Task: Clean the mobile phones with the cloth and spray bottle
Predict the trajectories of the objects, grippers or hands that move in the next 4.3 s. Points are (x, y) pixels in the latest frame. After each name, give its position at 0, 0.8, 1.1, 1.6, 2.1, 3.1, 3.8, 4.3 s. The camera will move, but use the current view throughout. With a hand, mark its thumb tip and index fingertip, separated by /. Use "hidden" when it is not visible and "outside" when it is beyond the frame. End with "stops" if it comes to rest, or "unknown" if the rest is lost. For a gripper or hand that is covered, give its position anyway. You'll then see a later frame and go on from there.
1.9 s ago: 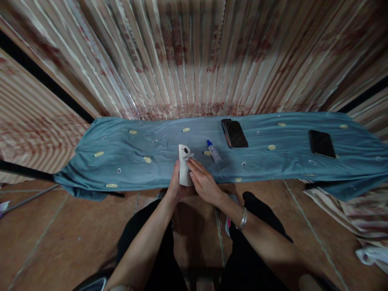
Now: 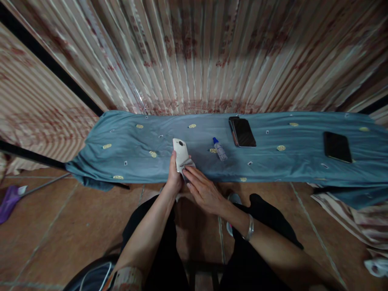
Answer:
white smartphone: (181, 156) (191, 161) (193, 163) (199, 170) (202, 168) (195, 162) (187, 158) (189, 159)
small grey cleaning cloth: (187, 163) (195, 159) (197, 154) (200, 150) (206, 151) (201, 157) (197, 179) (197, 183)
left hand: (174, 150)/(188, 155) (187, 157)/(197, 154) (189, 157)/(198, 154) (200, 162)/(204, 157) (198, 161)/(206, 161) (189, 155)/(199, 154) (180, 151)/(192, 154) (183, 152)/(195, 158)
right hand: (189, 184)/(180, 169) (194, 170)/(189, 157) (196, 169)/(189, 156) (201, 164)/(194, 151) (207, 158)/(202, 145) (203, 166)/(196, 156) (201, 180)/(191, 170) (196, 179)/(192, 177)

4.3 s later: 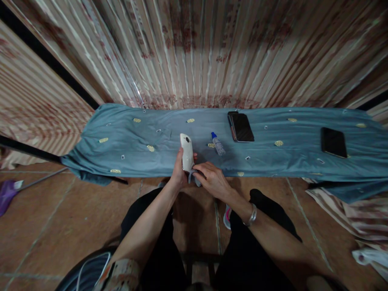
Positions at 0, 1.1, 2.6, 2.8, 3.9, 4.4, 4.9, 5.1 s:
white smartphone: (187, 153) hidden (202, 164) (201, 163) stops
small grey cleaning cloth: (194, 177) (200, 168) (212, 155) (210, 153) (203, 150) stops
right hand: (194, 173)/(190, 171) (198, 159)/(197, 158) (214, 148)/(208, 146) (212, 149)/(206, 145) (204, 157)/(196, 150) (209, 154)/(201, 145) (206, 156)/(199, 146) (206, 157)/(199, 147)

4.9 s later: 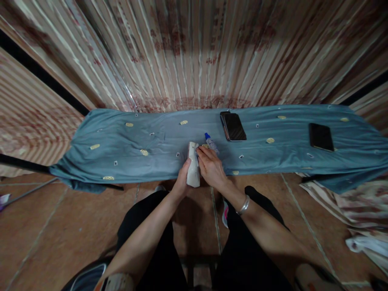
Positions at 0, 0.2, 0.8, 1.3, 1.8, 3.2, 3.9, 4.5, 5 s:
white smartphone: (193, 164) (193, 164) (190, 166) (178, 157) (178, 163) (170, 163) (170, 160) (183, 164) (190, 165)
small grey cleaning cloth: (197, 151) (197, 150) (194, 151) (183, 159) (179, 163) (173, 180) (180, 178) (191, 162) (197, 152)
left hand: (190, 157)/(197, 155) (190, 157)/(197, 155) (182, 159)/(194, 156) (169, 151)/(182, 150) (171, 157)/(182, 156) (160, 159)/(175, 157) (160, 157)/(175, 155) (175, 159)/(186, 159) (183, 159)/(196, 159)
right hand: (200, 158)/(193, 148) (200, 158)/(192, 149) (197, 156)/(189, 147) (186, 166)/(176, 158) (182, 170)/(172, 162) (173, 181)/(164, 178) (180, 177)/(174, 172) (190, 161)/(185, 156) (197, 154)/(192, 148)

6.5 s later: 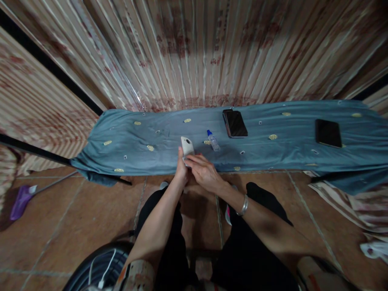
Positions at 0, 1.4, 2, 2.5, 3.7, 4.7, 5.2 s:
white smartphone: (187, 151) (183, 150) (193, 152) (198, 158) (196, 154) (181, 144) (184, 144)
small grey cleaning cloth: (186, 160) (199, 156) (189, 152) (197, 139) (202, 149) (188, 172) (190, 171)
left hand: (180, 146)/(198, 148) (173, 146)/(190, 143) (183, 145)/(196, 148) (194, 150)/(204, 150) (192, 149)/(200, 149) (184, 141)/(183, 143) (191, 146)/(184, 142)
right hand: (192, 166)/(180, 162) (203, 156)/(195, 158) (197, 164)/(185, 153) (203, 151)/(193, 139) (202, 150)/(198, 142) (190, 168)/(182, 162) (189, 164)/(185, 161)

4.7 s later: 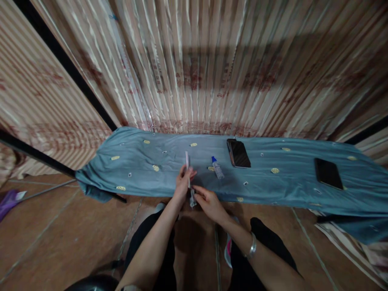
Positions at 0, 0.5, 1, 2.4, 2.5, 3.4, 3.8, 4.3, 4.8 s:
white smartphone: (188, 168) (191, 168) (191, 170) (194, 172) (196, 172) (198, 177) (198, 176) (190, 170) (189, 170)
small grey cleaning cloth: (193, 198) (195, 197) (199, 198) (188, 180) (190, 178) (204, 164) (207, 165) (196, 177) (194, 179)
left hand: (192, 166)/(190, 167) (198, 171)/(191, 166) (185, 165)/(189, 171) (185, 168)/(194, 171) (186, 169)/(195, 171) (193, 170)/(201, 170) (191, 169)/(199, 170) (181, 165)/(190, 166) (179, 164)/(190, 167)
right hand: (195, 195)/(188, 186) (194, 191)/(190, 186) (195, 187)/(192, 188) (192, 191)/(182, 178) (195, 188)/(185, 175) (202, 173)/(204, 160) (207, 174)/(205, 161) (200, 188)/(192, 176) (197, 186)/(190, 181)

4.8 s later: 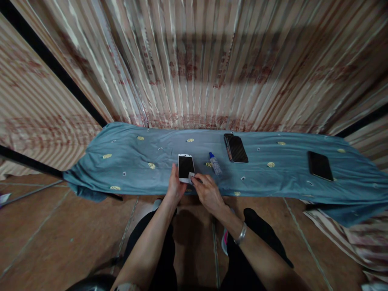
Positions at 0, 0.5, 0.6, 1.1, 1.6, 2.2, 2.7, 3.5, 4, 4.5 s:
white smartphone: (186, 167) (189, 169) (191, 169) (200, 168) (213, 171) (221, 168) (239, 158) (242, 152) (240, 149) (239, 147)
small grey cleaning cloth: (192, 176) (186, 179) (186, 180) (219, 175) (237, 172) (238, 177) (251, 182) (249, 173) (247, 170) (245, 171)
left hand: (176, 162)/(187, 164) (177, 161)/(189, 167) (179, 162)/(191, 167) (187, 162)/(201, 161) (201, 165)/(214, 164) (210, 160)/(222, 161) (228, 149)/(241, 157) (242, 160)/(239, 160) (243, 158)/(240, 160) unknown
right hand: (195, 184)/(188, 178) (189, 184)/(180, 180) (188, 184)/(181, 180) (222, 172)/(217, 165) (239, 166)/(239, 164) (236, 168)/(235, 170) (245, 170)/(244, 173) (245, 161)/(248, 165) (244, 158)/(246, 162) (246, 155)/(244, 162)

